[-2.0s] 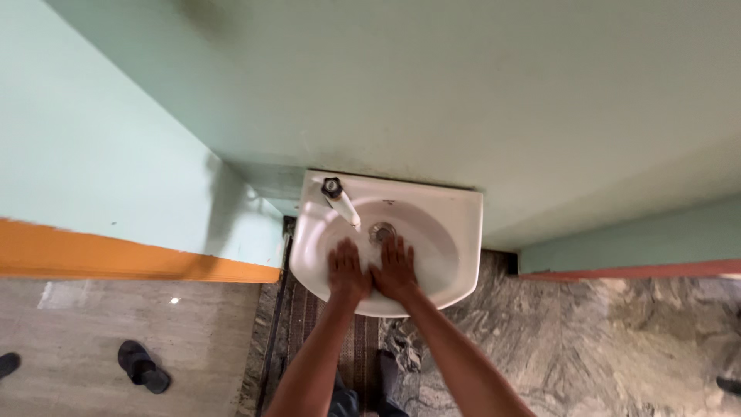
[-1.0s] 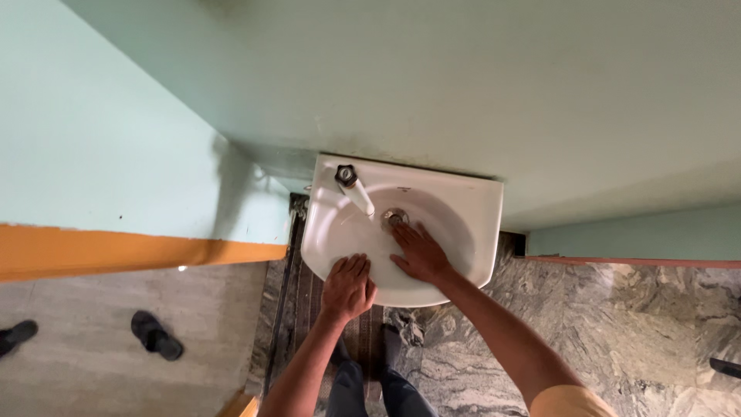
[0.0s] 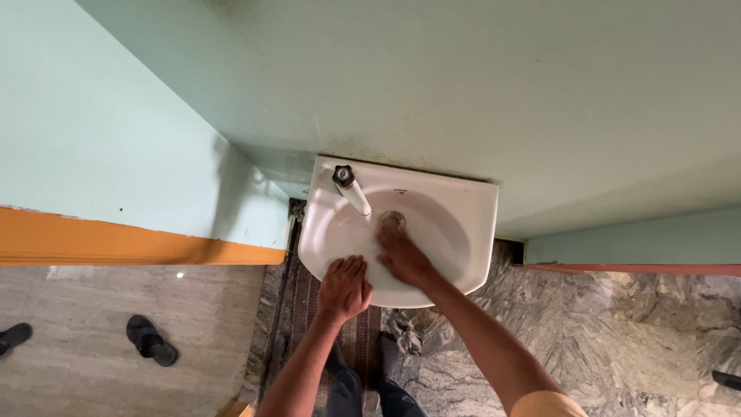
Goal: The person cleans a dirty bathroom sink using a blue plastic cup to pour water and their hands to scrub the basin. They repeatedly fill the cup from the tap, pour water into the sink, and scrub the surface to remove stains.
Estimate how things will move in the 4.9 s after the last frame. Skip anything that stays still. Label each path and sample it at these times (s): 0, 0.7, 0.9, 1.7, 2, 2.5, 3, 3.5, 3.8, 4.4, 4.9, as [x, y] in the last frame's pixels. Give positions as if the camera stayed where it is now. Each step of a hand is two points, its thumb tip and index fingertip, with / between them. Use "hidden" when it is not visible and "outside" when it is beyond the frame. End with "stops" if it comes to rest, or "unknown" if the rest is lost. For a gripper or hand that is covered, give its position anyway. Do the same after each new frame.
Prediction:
left hand: [368, 276]/[362, 265] [371, 276]/[365, 260] [372, 273]/[367, 257] [380, 263]/[379, 243] [351, 240]/[334, 211] [361, 241]/[348, 210] [351, 249]/[342, 219] [343, 275]/[340, 254] [366, 294]/[360, 273] [352, 250]/[356, 245] [373, 247]/[373, 233]
right hand: [379, 259]/[380, 232] [369, 235]/[363, 213] [362, 222]/[358, 221] [381, 218]/[367, 191] [381, 222]/[368, 197] [448, 248]/[472, 222] [464, 255]/[486, 227] [419, 263]/[427, 250] [369, 233]/[369, 230] [370, 238]/[356, 228] [381, 291]/[378, 260]

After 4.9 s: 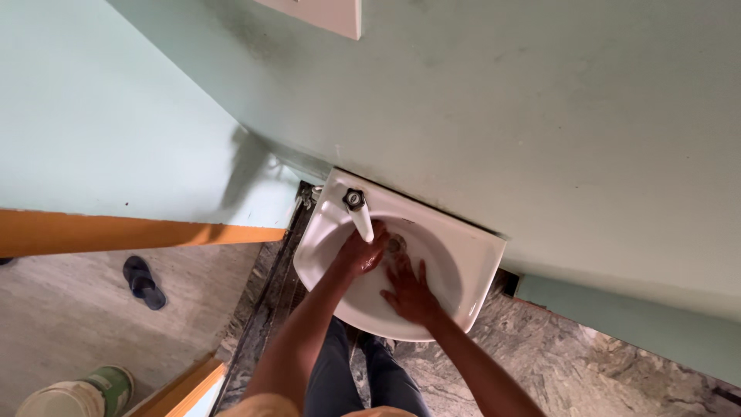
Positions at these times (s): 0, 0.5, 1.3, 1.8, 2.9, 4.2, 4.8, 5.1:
left hand: [383, 251]/[384, 237] [359, 266]/[363, 254] [377, 230]/[384, 226] [321, 247]/[327, 240] [296, 239]/[302, 230] [386, 304]/[376, 270] [419, 330]/[423, 301] [384, 299]/[387, 273]
right hand: [385, 295]/[386, 265] [369, 265]/[367, 240] [383, 255]/[372, 248] [324, 241]/[337, 217] [323, 231]/[339, 225] [443, 314]/[459, 284] [436, 307]/[450, 280] [413, 310]/[434, 288]

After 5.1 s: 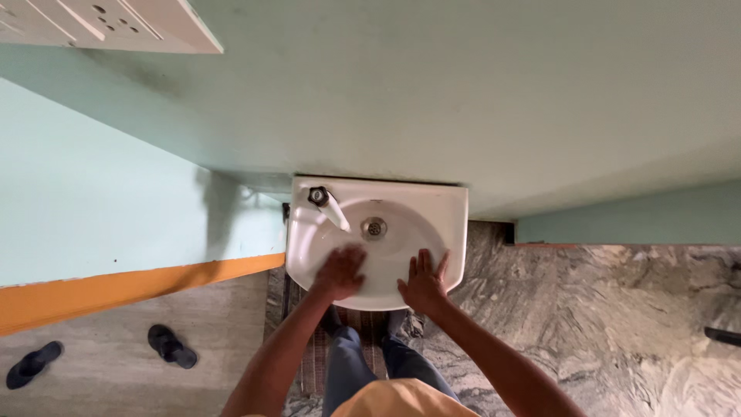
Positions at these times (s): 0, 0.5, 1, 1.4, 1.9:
black and silver tap knob: [318, 196] [318, 196] [318, 196] [318, 196] [330, 214]
left hand: [364, 277]/[362, 251] [364, 246]/[370, 221] [344, 219]/[353, 225] [363, 234]/[363, 230] [325, 237]/[327, 232]
right hand: [396, 281]/[412, 254] [384, 232]/[377, 212] [363, 211]/[354, 213] [343, 225]/[340, 220] [333, 217]/[336, 211]

